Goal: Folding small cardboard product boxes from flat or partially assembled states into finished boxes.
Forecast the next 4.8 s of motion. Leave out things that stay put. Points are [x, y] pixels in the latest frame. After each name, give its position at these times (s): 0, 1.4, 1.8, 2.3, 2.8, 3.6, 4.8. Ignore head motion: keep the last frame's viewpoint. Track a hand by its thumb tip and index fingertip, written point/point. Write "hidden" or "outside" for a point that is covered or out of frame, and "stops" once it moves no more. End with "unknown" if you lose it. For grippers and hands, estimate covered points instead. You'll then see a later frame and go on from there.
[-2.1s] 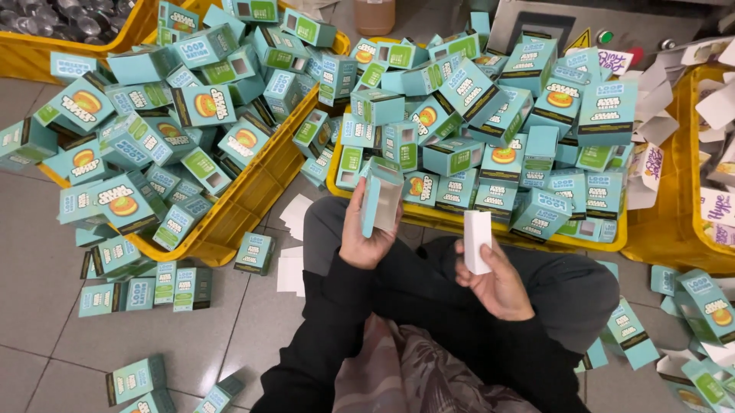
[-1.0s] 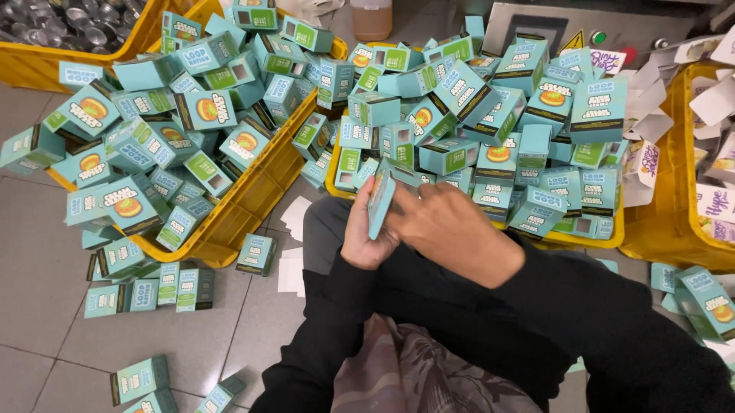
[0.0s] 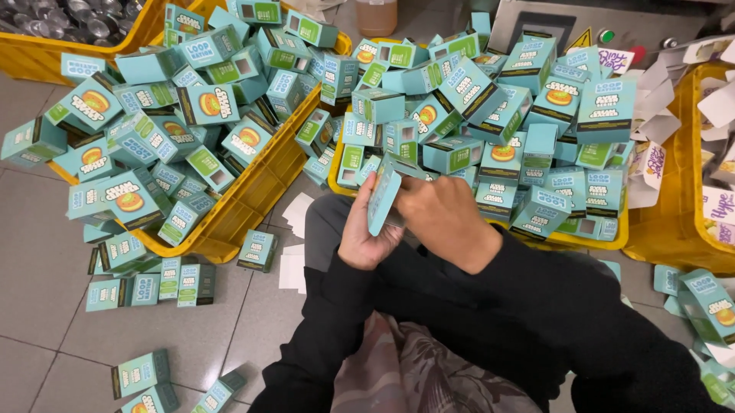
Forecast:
teal product box: [386, 197] [461, 197] [481, 212] [487, 207] [490, 184] [477, 160] [480, 184]
left hand: [373, 177]/[388, 188] [455, 222]/[413, 169] [451, 222]/[437, 181] [475, 251]/[464, 196] [471, 198]/[463, 167] [481, 214]/[438, 140] [483, 230]/[453, 163]
right hand: [413, 192]/[404, 197] [461, 218]/[478, 176] [464, 230]/[495, 184] [481, 239]/[490, 202] [491, 202]/[530, 173] [491, 155]/[485, 147] [469, 196]/[472, 173]

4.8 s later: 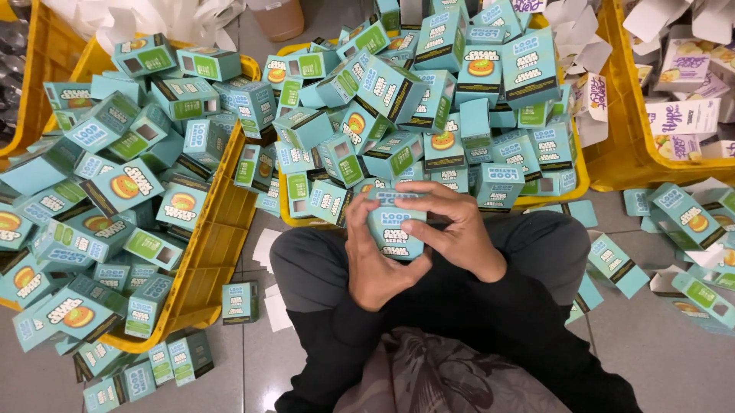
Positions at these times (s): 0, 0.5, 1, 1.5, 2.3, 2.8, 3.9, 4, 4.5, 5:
teal product box: [397, 226] [396, 225] [393, 214] [380, 212] [273, 70] [289, 95] stops
teal product box: [618, 265] [618, 265] [618, 265] [618, 265] [618, 265] [618, 265] [618, 265] [618, 265] [588, 246] [645, 183]
left hand: [427, 248]/[373, 198] [430, 249]/[373, 201] [371, 196]/[370, 185] [357, 184]/[374, 188] [268, 100]/[263, 60] [263, 75]/[245, 61] [270, 223]/[259, 213] [274, 228]/[264, 219] [290, 237]/[283, 228] [328, 228]/[319, 214]
right hand: [400, 224]/[396, 201] [403, 222]/[410, 207] [434, 185]/[397, 161] [376, 251]/[394, 156] [445, 263]/[446, 224] [446, 270]/[441, 241] [592, 242]/[640, 254] [602, 240]/[633, 254] [584, 258]/[605, 243] [648, 185]/[669, 199]

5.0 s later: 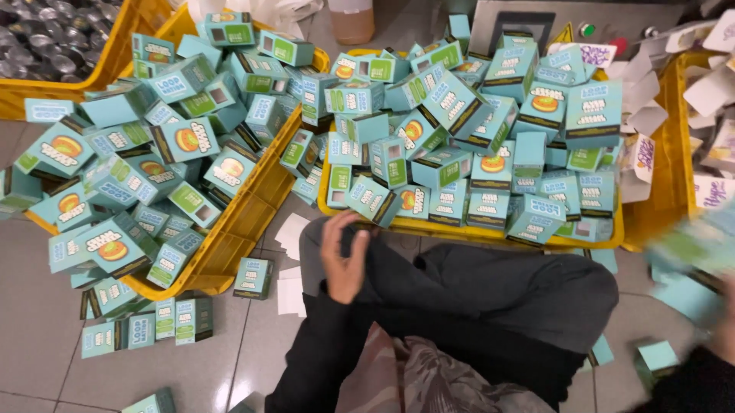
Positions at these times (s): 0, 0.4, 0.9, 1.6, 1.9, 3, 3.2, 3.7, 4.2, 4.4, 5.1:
teal product box: [701, 247] [408, 230] [354, 191] [448, 207] [470, 234] [449, 268] [449, 269] [449, 270] [451, 271] [442, 270] [477, 242]
left hand: [364, 231]/[359, 216] [405, 253]/[408, 224] [307, 176]/[346, 165] [396, 202]/[457, 231] [448, 254]/[439, 215] [460, 258]/[436, 219] [461, 259]/[433, 216] [451, 252]/[427, 210] [447, 247]/[437, 230] [439, 246]/[428, 227] [314, 297]/[283, 282]
right hand: [686, 253]/[705, 272] [443, 234]/[441, 206] [442, 240]/[441, 250] [455, 227]/[496, 190] [487, 230]/[517, 190] [485, 227]/[468, 220] [477, 230]/[466, 221] [472, 239]/[462, 225] [456, 244]/[457, 227] [448, 242]/[452, 214] [488, 227]/[465, 235]

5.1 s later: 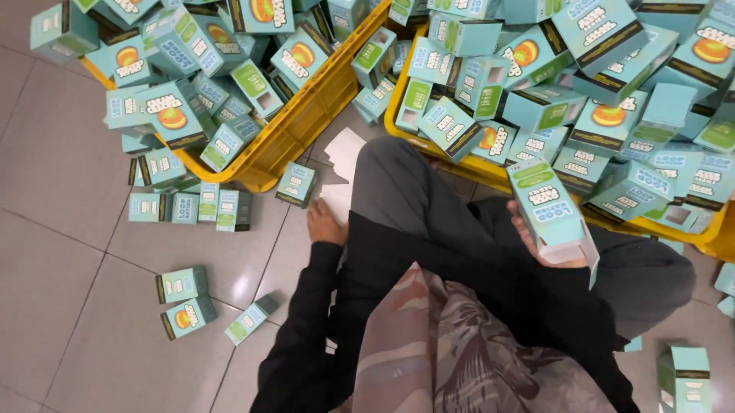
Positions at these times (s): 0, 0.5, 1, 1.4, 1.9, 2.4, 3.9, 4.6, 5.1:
teal product box: [548, 209] [536, 225] [517, 222] [501, 217] [487, 259] [448, 160] [493, 199] [498, 193] [479, 182]
white cardboard insert: [345, 150] [345, 150] [346, 153] [362, 128] [605, 190] [711, 233] outside hidden hidden
left hand: [350, 219]/[324, 197] [358, 171]/[339, 139] [343, 166]/[329, 148] [324, 154]/[340, 150] [483, 234]/[483, 195] [427, 170]/[468, 157] [507, 227]/[488, 173] [508, 202]/[483, 164] [496, 191]/[468, 158]
right hand: [567, 196]/[535, 198] [557, 194]/[531, 200] [526, 193]/[508, 191] [514, 187]/[498, 183] [512, 197]/[498, 199] [503, 263]/[573, 159] [634, 206]/[674, 173] [542, 216]/[560, 216] [548, 203]/[526, 197]

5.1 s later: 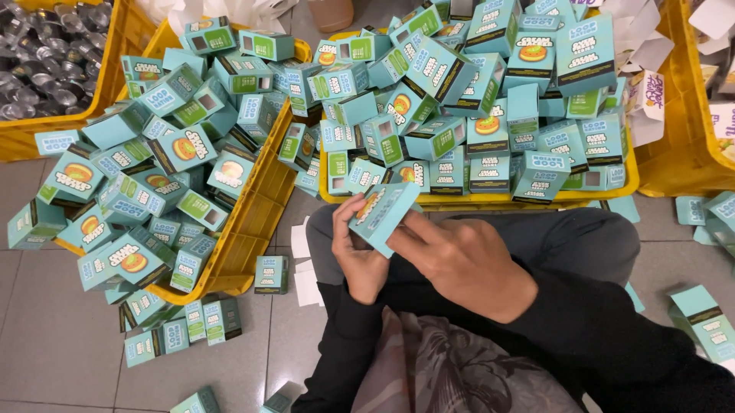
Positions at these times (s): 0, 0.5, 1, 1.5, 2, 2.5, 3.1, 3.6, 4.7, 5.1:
teal product box: [384, 217] [388, 221] [395, 223] [402, 211] [408, 212] [403, 205] [408, 199] [408, 198] [419, 225] [432, 234]
white cardboard insert: [418, 238] [397, 243] [400, 246] [392, 244] [393, 241] [389, 239] [398, 227] [397, 229] hidden hidden
left hand: [400, 218]/[366, 202] [410, 230]/[353, 231] [406, 240]/[378, 256] [404, 233]/[383, 243] [406, 223]/[386, 238] [405, 227]/[384, 235] [407, 237]/[393, 225] [395, 228]/[401, 226] [438, 239]/[411, 212] [444, 235]/[421, 217]
right hand: [404, 222]/[393, 223] [411, 214]/[405, 228] [420, 209]/[407, 229] [415, 220]/[395, 223] [418, 219]/[405, 224] [414, 214]/[401, 219] [426, 204]/[420, 208] [412, 207]/[422, 230] [439, 248]/[434, 204] [443, 238]/[455, 226]

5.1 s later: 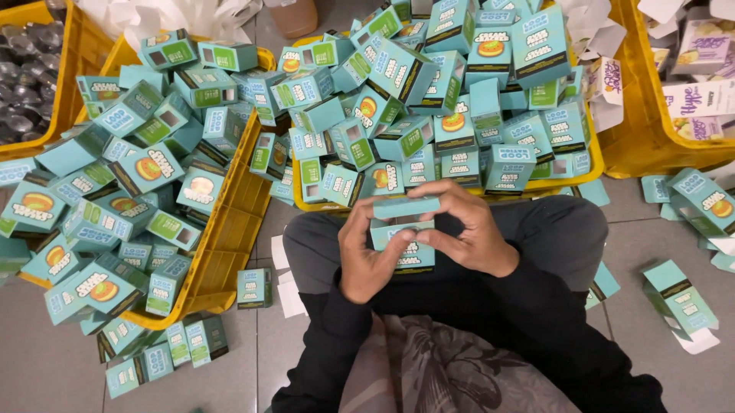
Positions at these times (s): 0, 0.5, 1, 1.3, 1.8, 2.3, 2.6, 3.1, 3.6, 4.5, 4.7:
teal product box: [403, 232] [436, 214] [444, 217] [446, 214] [448, 221] [448, 223] [448, 222] [458, 244] [467, 229] [338, 144] [343, 139]
teal product box: [679, 301] [679, 301] [679, 301] [679, 301] [679, 301] [679, 301] [679, 301] [679, 301] [679, 301] [679, 301] [685, 280]
left hand: [414, 232]/[391, 216] [460, 244]/[398, 183] [467, 247]/[404, 185] [469, 243]/[404, 181] [471, 239]/[423, 180] [472, 241]/[428, 198] [473, 240]/[425, 197] [469, 261]/[438, 211] [480, 246]/[441, 199] [345, 137]/[310, 129] [348, 142]/[320, 129]
right hand: [415, 234]/[425, 222] [453, 202]/[447, 182] [457, 188]/[451, 181] [458, 194]/[450, 180] [448, 223]/[451, 184] [449, 225]/[451, 198] [450, 221]/[463, 193] [468, 226]/[481, 233] [465, 215]/[487, 222] [670, 257]/[700, 231] [656, 299]/[708, 268]

